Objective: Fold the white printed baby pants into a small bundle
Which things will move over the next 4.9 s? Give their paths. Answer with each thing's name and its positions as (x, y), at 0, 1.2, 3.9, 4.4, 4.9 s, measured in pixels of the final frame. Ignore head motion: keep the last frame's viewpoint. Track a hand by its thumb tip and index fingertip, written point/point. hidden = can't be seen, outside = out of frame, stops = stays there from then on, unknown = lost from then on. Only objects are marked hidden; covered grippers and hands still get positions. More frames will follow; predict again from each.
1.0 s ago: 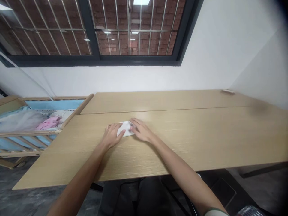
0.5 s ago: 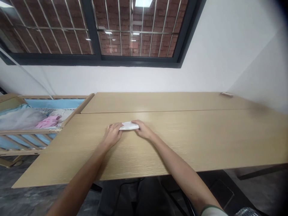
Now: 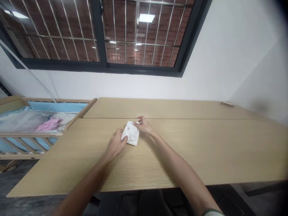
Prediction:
white baby pants with green prints: hidden hidden hidden outside (108, 147)
left hand: (126, 136)/(125, 129) (140, 153)/(139, 141) unknown
right hand: (134, 123)/(137, 118) (127, 132)/(123, 127) unknown

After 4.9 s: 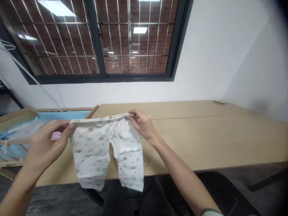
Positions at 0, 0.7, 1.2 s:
white baby pants with green prints: (109, 138) (132, 136) (132, 133)
right hand: (128, 117)/(127, 115) (143, 121)/(142, 121) (143, 121)/(142, 121)

